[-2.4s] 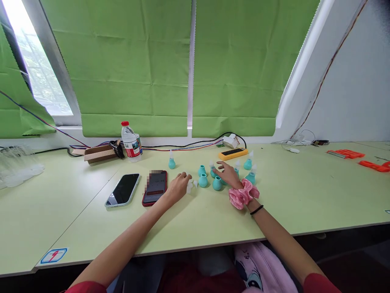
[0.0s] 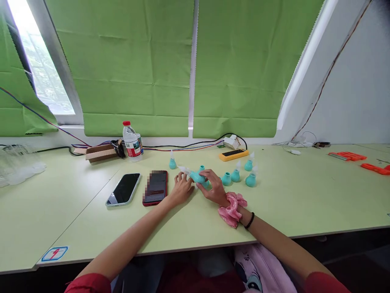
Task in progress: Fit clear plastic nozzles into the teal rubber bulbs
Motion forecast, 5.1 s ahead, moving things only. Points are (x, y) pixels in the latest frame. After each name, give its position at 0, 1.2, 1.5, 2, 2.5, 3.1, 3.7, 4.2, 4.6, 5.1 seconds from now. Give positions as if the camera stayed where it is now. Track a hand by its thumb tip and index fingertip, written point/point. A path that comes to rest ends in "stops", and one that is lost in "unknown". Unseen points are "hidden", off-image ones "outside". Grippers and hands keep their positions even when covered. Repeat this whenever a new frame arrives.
teal rubber bulb: (197, 177) (204, 185) (204, 185) (204, 185) (203, 185) (204, 184) (206, 181) (205, 182) (204, 184) (203, 189)
clear plastic nozzle: (185, 171) (190, 178) (192, 182) (195, 181) (194, 183) (195, 179) (196, 174) (195, 176) (194, 178) (188, 181)
left hand: (192, 185)/(193, 181) (198, 182)/(197, 176) (197, 182)/(200, 177) (195, 181)/(197, 182) (195, 178)/(195, 181) (195, 180)/(199, 178) (191, 172)/(192, 174) (190, 180)/(192, 182) (187, 177)/(191, 182) (190, 171)/(187, 186)
right hand: (200, 184)/(199, 175) (197, 187)/(195, 180) (198, 185)/(197, 180) (199, 184)/(199, 182) (199, 184)/(199, 181) (200, 184)/(200, 181) (201, 181)/(202, 178) (199, 183)/(200, 178) (198, 185)/(197, 181) (195, 188)/(197, 188)

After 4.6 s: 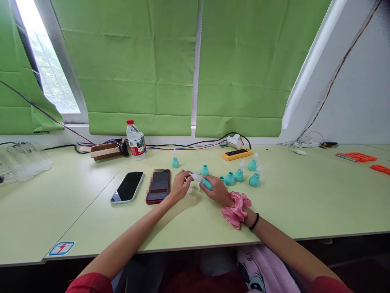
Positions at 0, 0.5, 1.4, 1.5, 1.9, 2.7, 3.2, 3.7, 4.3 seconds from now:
teal rubber bulb: (207, 184) (206, 188) (204, 190) (206, 193) (203, 194) (205, 189) (203, 196) (206, 187) (218, 167)
left hand: (190, 176)/(193, 181) (193, 170)/(190, 185) (200, 180)/(198, 182) (203, 183)/(199, 187) (200, 182)/(193, 193) (193, 172)/(192, 183) (197, 184)/(197, 182) (199, 185)/(199, 179) (198, 190)/(201, 181)
right hand: (201, 185)/(200, 180) (198, 188)/(200, 187) (198, 191)/(200, 189) (199, 193)/(200, 191) (195, 196)/(198, 196) (197, 189)/(201, 190) (198, 203)/(200, 197) (202, 187)/(203, 187) (216, 168)/(215, 161)

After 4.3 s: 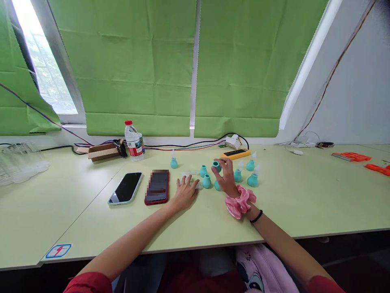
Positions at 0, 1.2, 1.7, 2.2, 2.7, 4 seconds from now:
teal rubber bulb: (174, 163) hidden hidden hidden (192, 153) (204, 185)
clear plastic nozzle: (174, 154) hidden hidden hidden (187, 140) (197, 181)
left hand: (197, 190)/(200, 181) (189, 159)/(186, 148) (182, 155)/(179, 148) (176, 161)/(174, 158) (193, 159)/(192, 153) (192, 173)/(187, 181)
right hand: (215, 168)/(214, 161) (219, 167)/(217, 166) (216, 168)/(215, 168) (214, 169)/(213, 170) (210, 170)/(210, 162) (198, 184)/(199, 186)

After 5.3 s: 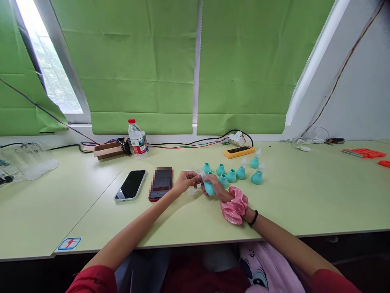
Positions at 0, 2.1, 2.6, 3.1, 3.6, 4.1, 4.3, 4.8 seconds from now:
clear plastic nozzle: (202, 176) (202, 176) hidden hidden hidden hidden hidden (196, 184)
left hand: (201, 176)/(201, 181) (201, 174)/(199, 183) (199, 173)/(200, 180) (199, 181)/(198, 181) (202, 182)/(193, 190) (200, 179)/(193, 186) stops

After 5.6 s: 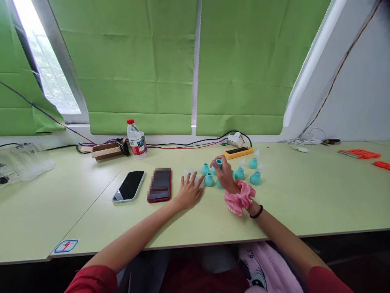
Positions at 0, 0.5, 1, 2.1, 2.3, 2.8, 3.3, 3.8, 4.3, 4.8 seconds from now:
teal rubber bulb: (255, 178) (255, 178) (255, 178) (221, 185) (198, 197) (201, 190) (204, 190) (205, 183) stops
clear plastic nozzle: (260, 168) hidden hidden (214, 177) (189, 193) (196, 185) (200, 185) (200, 175) stops
left hand: (203, 190)/(204, 176) (201, 188)/(205, 174) (203, 191)/(206, 178) (198, 178)/(203, 174) (188, 170)/(192, 180) (200, 177)/(191, 187) (195, 175)/(192, 181) (195, 178)/(196, 179) (201, 179)/(198, 185) (200, 181)/(199, 185)

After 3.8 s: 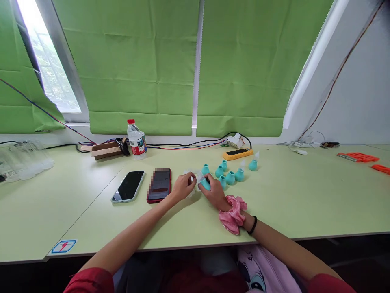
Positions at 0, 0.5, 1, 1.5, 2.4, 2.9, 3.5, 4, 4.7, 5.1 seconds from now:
teal rubber bulb: (205, 184) (206, 184) (206, 184) (205, 185) (207, 183) (205, 188) (206, 187) (205, 186) (202, 191) (208, 188)
left hand: (195, 179)/(196, 180) (201, 181)/(198, 187) (199, 182)/(199, 186) (199, 181)/(199, 187) (199, 178)/(198, 186) (197, 178)/(192, 183) (194, 176)/(192, 182) (194, 178)/(194, 181) (201, 181)/(191, 189) (196, 174)/(191, 182)
right hand: (200, 184)/(202, 180) (200, 184)/(204, 183) (202, 185)/(204, 183) (200, 186)/(204, 184) (202, 183)/(205, 180) (200, 182)/(202, 183) (202, 178)/(201, 177) (199, 187)/(202, 189) (197, 192)/(196, 193) (200, 188)/(202, 188)

